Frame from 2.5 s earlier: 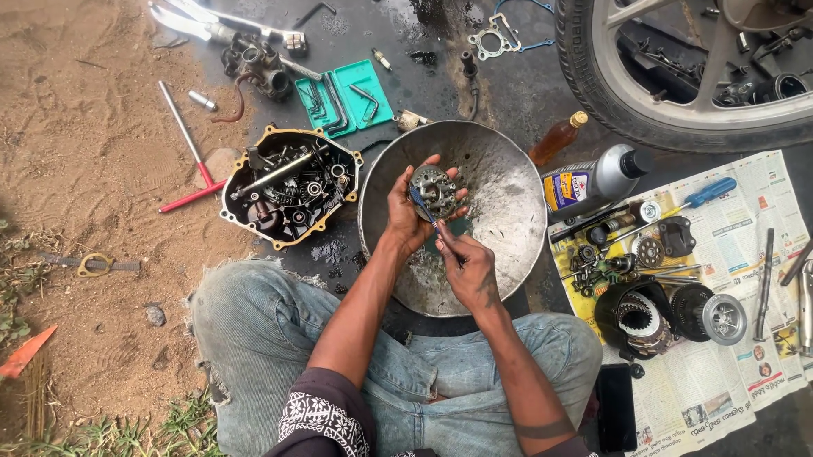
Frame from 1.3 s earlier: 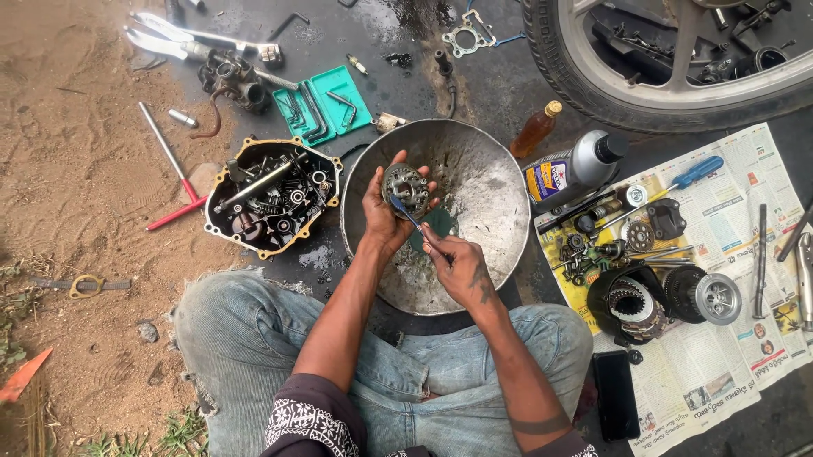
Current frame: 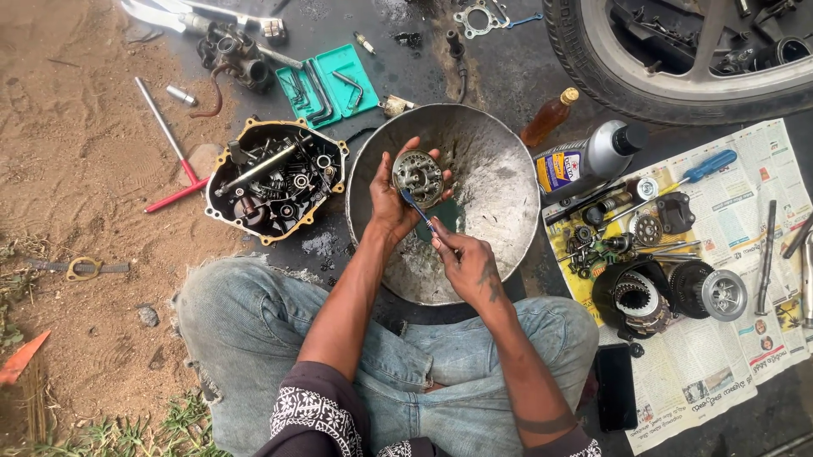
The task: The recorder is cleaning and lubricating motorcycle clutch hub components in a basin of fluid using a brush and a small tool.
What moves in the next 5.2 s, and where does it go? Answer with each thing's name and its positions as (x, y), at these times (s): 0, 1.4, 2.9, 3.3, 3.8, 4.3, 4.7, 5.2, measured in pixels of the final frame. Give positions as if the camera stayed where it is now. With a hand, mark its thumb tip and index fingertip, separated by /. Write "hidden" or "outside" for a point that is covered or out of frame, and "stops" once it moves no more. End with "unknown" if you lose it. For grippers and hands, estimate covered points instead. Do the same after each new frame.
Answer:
round metal clutch hub: (418, 179) (440, 190) (434, 181) (425, 176) (419, 176) (414, 172) (405, 173) (418, 181)
blue toothbrush: (428, 222) (440, 204) (444, 204) (433, 209) (434, 209) (441, 211) (452, 232) (445, 197)
left hand: (384, 153)/(421, 142) (416, 167)/(445, 154) (406, 156)/(438, 143) (396, 154)/(422, 134) (390, 152)/(415, 135) (385, 153)/(409, 138) (377, 145)/(413, 144) (410, 156)/(403, 148)
right hand: (433, 241)/(431, 217) (442, 225)/(446, 197) (447, 227)/(447, 201) (435, 232)/(434, 205) (436, 233)/(434, 206) (444, 232)/(442, 210) (458, 245)/(455, 231) (444, 222)/(449, 199)

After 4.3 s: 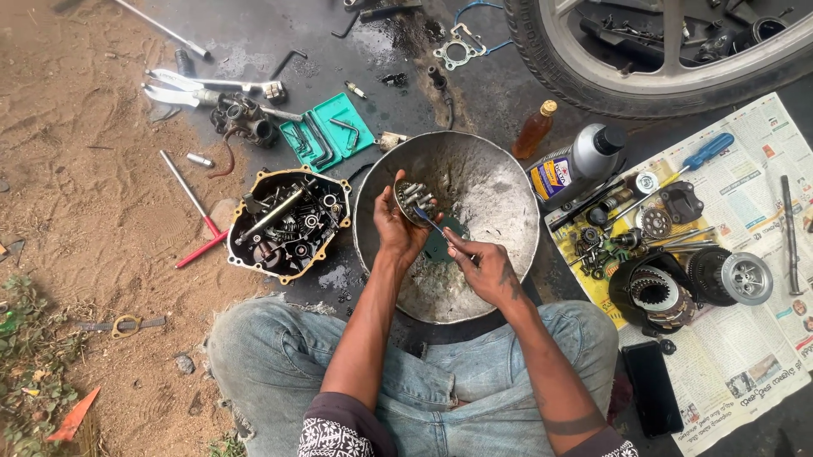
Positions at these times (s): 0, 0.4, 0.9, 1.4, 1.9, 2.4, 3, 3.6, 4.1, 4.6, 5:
blue toothbrush: (443, 232) (461, 252) (446, 219) (439, 222) (437, 227) (437, 226) (454, 252) (434, 233) (448, 224) (451, 258) (432, 238)
left hand: (385, 187)/(406, 170) (376, 181)/(410, 175) (407, 187)/(402, 180) (404, 185)/(400, 179) (396, 184)/(396, 179) (390, 184)/(404, 181) (396, 185)/(415, 200) (390, 178)/(407, 201) (390, 183)/(404, 194) (400, 183)/(419, 184) (388, 183)/(418, 201)
right hand: (449, 252)/(445, 232) (468, 263)/(464, 251) (448, 243)/(450, 220) (443, 245)/(443, 216) (443, 253)/(439, 225) (443, 255)/(439, 225) (462, 263)/(458, 248) (442, 258)/(436, 229) (454, 245)/(452, 220) (459, 269)/(453, 252) (442, 264)/(436, 235)

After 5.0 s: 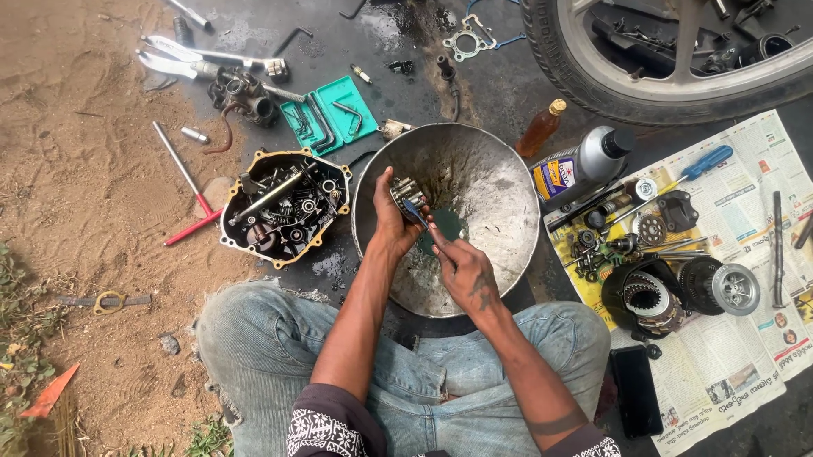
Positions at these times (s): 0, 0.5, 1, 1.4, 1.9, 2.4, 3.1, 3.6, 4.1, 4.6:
blue toothbrush: (428, 227) (425, 227) (456, 240) (451, 216) (434, 221) (466, 216) (456, 224) (436, 219) (451, 213) (458, 244)
left hand: (386, 169)/(416, 189) (373, 170)/(409, 192) (396, 170)/(414, 175) (400, 165)/(412, 182) (388, 162)/(406, 179) (386, 169)/(412, 192) (386, 163)/(414, 184) (373, 163)/(405, 188) (374, 165)/(412, 187) (431, 182)/(402, 164)
right hand: (437, 254)/(432, 225) (437, 253)/(426, 226) (468, 257)/(459, 239) (453, 238)/(454, 210) (443, 249)/(436, 218) (469, 233)/(469, 207) (460, 243)/(461, 223) (444, 243)/(439, 214) (456, 230)/(454, 205) (463, 250)/(458, 235)

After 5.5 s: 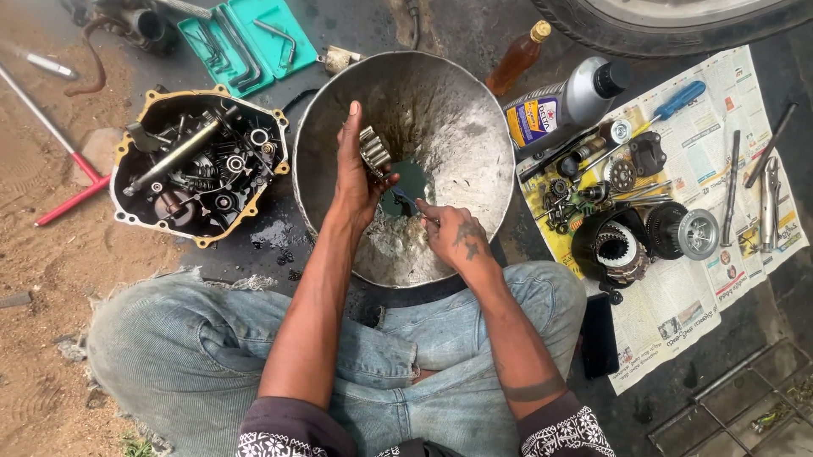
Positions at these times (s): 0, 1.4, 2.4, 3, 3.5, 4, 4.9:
round metal clutch hub: (373, 152) (374, 146) (384, 161) (386, 150) (391, 150) (380, 152) (397, 148)
blue toothbrush: (418, 211) (429, 203) (407, 190) (429, 168) (417, 184) (438, 182) (421, 211)
left hand: (360, 114)/(363, 122) (352, 117)/(377, 122) (390, 140)/(391, 120) (375, 128)/(387, 122) (392, 136)/(404, 111) (391, 135)/(380, 129) (392, 149)/(387, 124)
right hand: (424, 220)/(418, 201) (441, 222)/(432, 204) (415, 211)/(410, 190) (433, 193)/(432, 170) (425, 198)/(416, 179) (445, 198)/(443, 177) (433, 221)/(437, 205)

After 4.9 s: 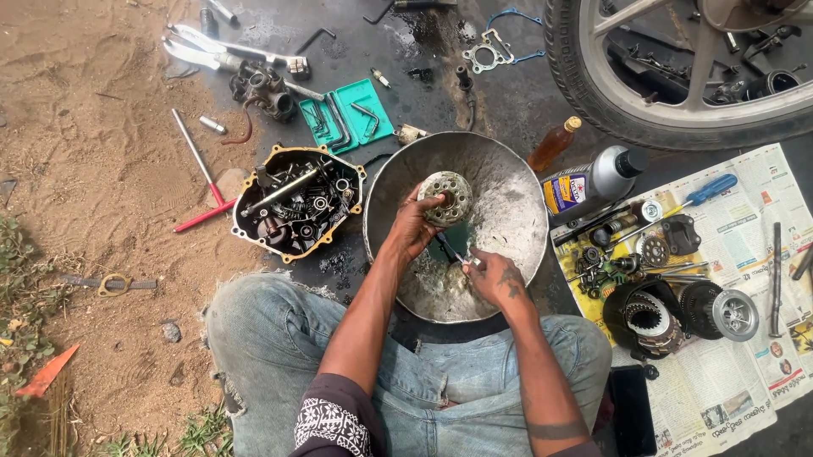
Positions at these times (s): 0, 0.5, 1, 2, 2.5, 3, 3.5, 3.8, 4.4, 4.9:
round metal clutch hub: (445, 198) (469, 203) (484, 208) (436, 207) (454, 200) (498, 197) (439, 193) (432, 197) (425, 200) (446, 221)
blue toothbrush: (459, 256) (522, 267) (522, 267) (459, 267) (471, 256) (491, 250) (467, 252) (463, 257) (469, 259) (464, 226)
left hand: (441, 197)/(439, 178) (465, 198)/(465, 182) (477, 200)/(483, 191) (411, 187)/(440, 184) (438, 177)/(464, 179) (482, 173)/(507, 175) (417, 174)/(441, 177) (411, 177)/(438, 180) (403, 184)/(427, 181) (431, 189)/(453, 192)
right hand: (469, 266)/(473, 253) (435, 330)/(403, 285) (433, 299)/(418, 239) (463, 283)/(468, 263) (479, 261)/(477, 262) (493, 258)/(493, 256) (466, 269)/(469, 253) (463, 267)/(467, 254) (478, 275)/(477, 269) (465, 250)/(469, 227)

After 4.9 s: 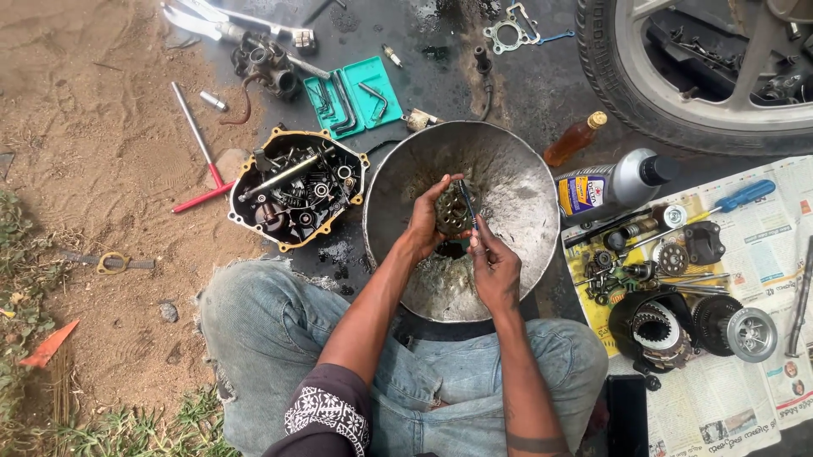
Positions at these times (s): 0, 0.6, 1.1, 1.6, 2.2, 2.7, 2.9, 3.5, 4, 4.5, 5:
round metal clutch hub: (453, 209) (448, 199) (453, 204) (454, 203) (447, 191) (453, 198) (462, 206) (440, 188) stops
blue toothbrush: (473, 216) (449, 226) (474, 221) (464, 233) (471, 233) (472, 234) (480, 222) (454, 231) (481, 219) (491, 236) (475, 225)
left hand: (439, 174)/(463, 177) (431, 170)/(455, 187) (436, 177)/(464, 190) (437, 179)/(462, 189) (422, 174)/(461, 172) (426, 181)/(467, 178) (436, 188)/(466, 186) (409, 177)/(453, 169) (409, 174)/(448, 166) (406, 164)/(447, 166) (396, 169)/(449, 170)
right hand: (471, 242)/(477, 217) (459, 247)/(458, 221) (473, 243)/(471, 222) (469, 250)/(464, 228) (480, 251)/(472, 233) (477, 251)/(471, 228) (478, 239)/(477, 214) (462, 249)/(458, 225) (483, 243)/(482, 220) (488, 256)/(489, 241) (473, 247)/(475, 223)

